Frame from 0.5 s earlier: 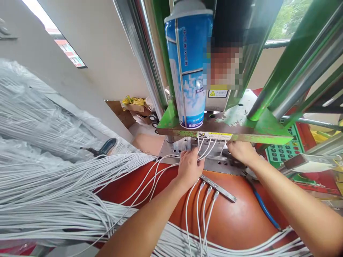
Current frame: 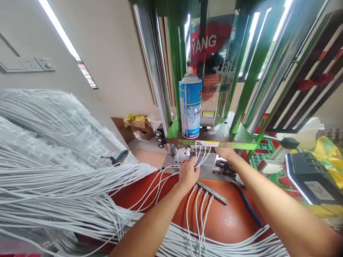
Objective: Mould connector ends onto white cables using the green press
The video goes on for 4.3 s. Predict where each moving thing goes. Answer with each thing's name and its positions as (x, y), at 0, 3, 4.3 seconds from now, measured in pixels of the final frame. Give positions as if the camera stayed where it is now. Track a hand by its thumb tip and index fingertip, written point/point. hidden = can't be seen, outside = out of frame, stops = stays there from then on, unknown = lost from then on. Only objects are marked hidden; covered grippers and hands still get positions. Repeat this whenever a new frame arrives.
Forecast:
bunch of four white cables: (202, 157) (158, 152) hidden
bunch of four white cables: (198, 210) (198, 210) (208, 173)
left hand: (197, 166)/(198, 161) (170, 167)/(159, 150) (204, 160)/(205, 152)
right hand: (207, 139)/(208, 135) (231, 207)/(224, 202) (211, 149)/(206, 147)

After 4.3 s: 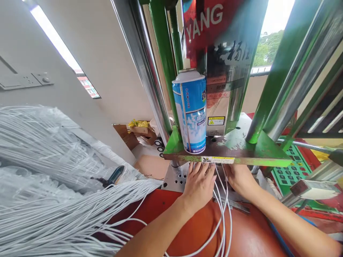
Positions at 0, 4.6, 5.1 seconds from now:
bunch of four white cables: (221, 193) (185, 180) (185, 180)
left hand: (214, 176)/(216, 165) outside outside

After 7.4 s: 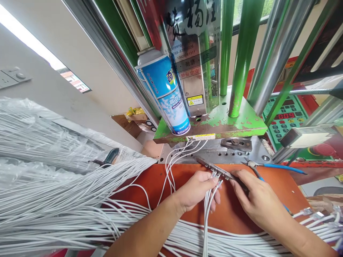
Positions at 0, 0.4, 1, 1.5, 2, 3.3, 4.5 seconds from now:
metal connector jig bar: (219, 170) (216, 172) (217, 172) (218, 171) (220, 172) (220, 174) (216, 180)
bunch of four white cables: (178, 152) (178, 152) (178, 152) (178, 152) (178, 152) (178, 152) (192, 138)
bunch of four white cables: (209, 194) (209, 198) (206, 197) (207, 197) (206, 196) (205, 196) (208, 210)
left hand: (222, 177)/(219, 188) (226, 185)/(224, 193) (225, 177)/(222, 189) (218, 178)/(216, 188) (210, 169)/(207, 181) (206, 171)/(205, 178) (190, 146)/(194, 144)
right hand: (232, 181)/(230, 179) (230, 186)/(227, 182) (231, 187)/(225, 184) (230, 185)/(227, 181) (231, 183)/(230, 179) (231, 189)/(229, 187) (206, 119)/(207, 112)

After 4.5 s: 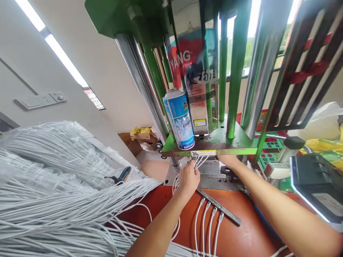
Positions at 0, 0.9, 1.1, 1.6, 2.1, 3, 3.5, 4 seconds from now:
metal connector jig bar: (219, 207) (219, 207) (219, 207) (219, 207) (219, 207) (213, 200) (215, 202) (216, 202)
bunch of four white cables: (196, 163) (218, 221) (219, 218) (219, 227) (234, 244) hidden hidden hidden
left hand: (195, 170)/(198, 168) (223, 225)/(230, 242) (224, 224)/(231, 246) (223, 229)/(220, 255) (222, 240)/(235, 242) (221, 233)/(217, 237) (220, 219)/(217, 222) (215, 214)/(216, 221)
right hand: (208, 147)/(209, 142) (233, 187)/(235, 195) (230, 190)/(232, 198) unknown

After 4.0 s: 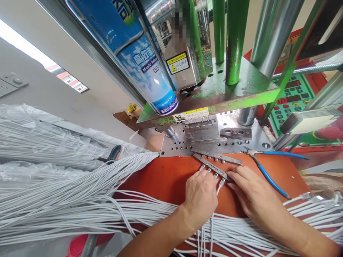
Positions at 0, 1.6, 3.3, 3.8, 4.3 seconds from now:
bunch of four white cables: (209, 187) (205, 154) (203, 151) stops
left hand: (213, 178)/(213, 184) (199, 134)/(201, 122) (165, 214)/(163, 210) (163, 236)/(160, 237) outside/(192, 253)
right hand: (231, 182)/(226, 181) (206, 123)/(198, 117) unknown

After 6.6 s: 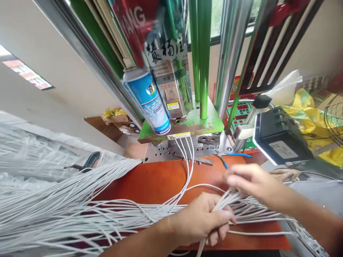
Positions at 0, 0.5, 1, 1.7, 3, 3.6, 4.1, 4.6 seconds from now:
metal connector jig bar: (200, 160) (200, 162) (200, 164) (203, 164) (200, 165) (198, 166) stops
bunch of four white cables: (221, 206) (194, 174) (189, 179) (186, 181) (187, 182) (186, 184) (190, 179) (191, 178)
left hand: (237, 217)/(232, 225) (204, 158)/(203, 165) (204, 172)/(199, 176) (196, 167)/(194, 175) (184, 155)/(181, 167) (187, 162)/(185, 171) (194, 175)/(192, 179) (197, 178)/(196, 183)
right hand: (227, 179)/(227, 186) (209, 166)/(201, 162) (209, 171)/(209, 173) (208, 170)/(209, 171) (208, 172)/(208, 170) (206, 177)/(204, 174) stops

